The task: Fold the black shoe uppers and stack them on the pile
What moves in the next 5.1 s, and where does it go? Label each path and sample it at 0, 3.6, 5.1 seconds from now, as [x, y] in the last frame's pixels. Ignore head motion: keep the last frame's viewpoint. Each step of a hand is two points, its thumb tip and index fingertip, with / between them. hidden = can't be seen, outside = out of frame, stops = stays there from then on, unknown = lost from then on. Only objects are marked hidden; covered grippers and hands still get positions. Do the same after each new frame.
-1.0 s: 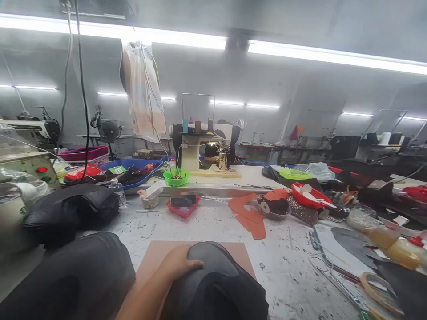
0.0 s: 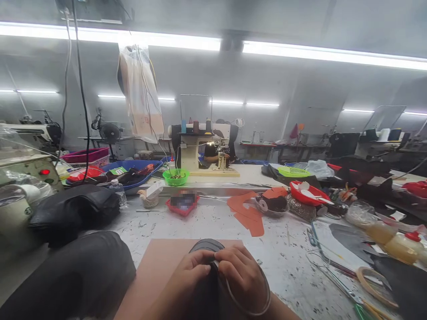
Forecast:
black shoe upper: [208, 286] [81, 267] [81, 267]
black shoe upper: hidden [195, 283] [202, 309]
thin tape roll: [247, 289] hidden [264, 311]
left hand: [216, 268]/[219, 262] [187, 263]/[188, 255] [218, 277]/[219, 284]
right hand: [222, 260]/[221, 272] [283, 303]/[257, 307] [223, 286]/[210, 292]

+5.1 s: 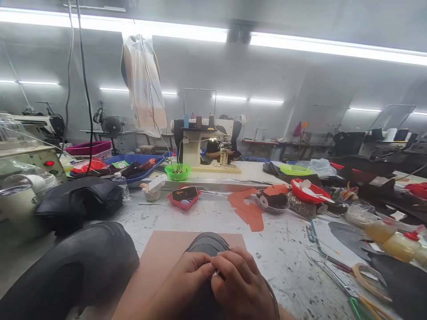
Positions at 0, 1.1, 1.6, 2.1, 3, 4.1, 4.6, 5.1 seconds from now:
black shoe upper: [206, 293] hidden [93, 246] [93, 246] [93, 246] [93, 246] hidden hidden
black shoe upper: hidden [210, 275] [210, 275] [202, 268] [210, 292] [149, 270] [94, 255] [94, 255]
thin tape roll: [264, 298] hidden hidden [290, 288] [266, 292] hidden hidden [255, 293]

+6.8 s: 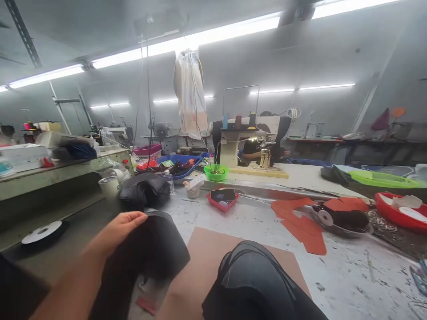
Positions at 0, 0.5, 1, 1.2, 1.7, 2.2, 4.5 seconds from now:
black shoe upper: [150, 244] [152, 229] [152, 229] [152, 229] [152, 229] [152, 229] hidden
black shoe upper: [252, 284] [252, 284] [246, 274] [258, 290] [264, 307] [260, 306] [151, 229]
left hand: [151, 217]/[151, 224] [216, 227]/[214, 220] [230, 252]/[228, 248] [245, 283]/[267, 269] [267, 282]/[283, 295] [269, 276]/[281, 286] [232, 256]/[237, 253]

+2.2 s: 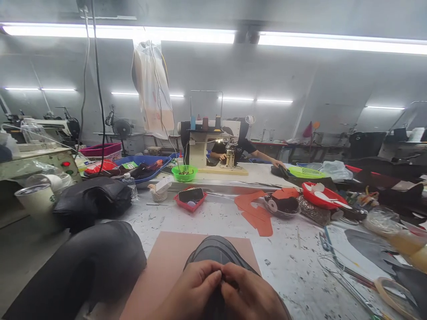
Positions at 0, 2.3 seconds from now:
black shoe upper: [216, 302] [98, 250]
left hand: [224, 270]/[234, 276] [195, 259]/[201, 255]
right hand: [232, 288]/[220, 289] [265, 299]/[261, 308]

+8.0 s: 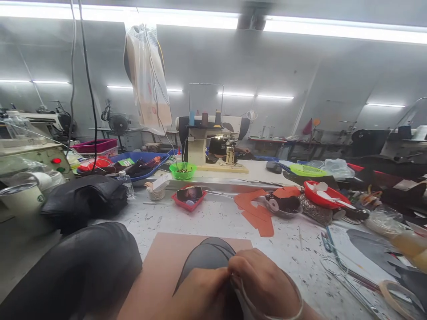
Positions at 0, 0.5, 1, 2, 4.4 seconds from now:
black shoe upper: [225, 302] [220, 309] [220, 309] [213, 305] [88, 256]
thin tape roll: [267, 295] [275, 313] hidden hidden [267, 301]
left hand: [231, 288]/[244, 297] [226, 281]/[232, 275] [228, 273]/[231, 279] [226, 273]/[225, 278] [216, 271]/[223, 273]
right hand: [239, 266]/[234, 276] [236, 296]/[225, 291] [237, 288]/[225, 287] [230, 289]/[222, 299] [237, 277]/[237, 286]

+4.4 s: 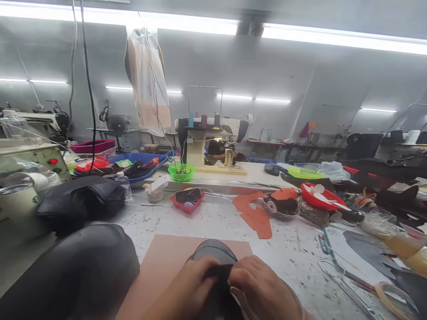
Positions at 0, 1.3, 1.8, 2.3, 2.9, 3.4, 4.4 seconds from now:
black shoe upper: [220, 289] [135, 266] [85, 260] stops
black shoe upper: hidden [219, 273] [219, 273] [214, 272] [227, 303] [224, 305] [158, 269]
thin tape roll: [267, 302] hidden hidden [317, 314] [269, 310] [278, 314] hidden
left hand: [215, 273]/[222, 275] [109, 251]/[114, 243] [178, 237]/[172, 228] [201, 254]/[207, 247] [228, 282]/[244, 281] [229, 281]/[239, 280] [134, 262]/[136, 258]

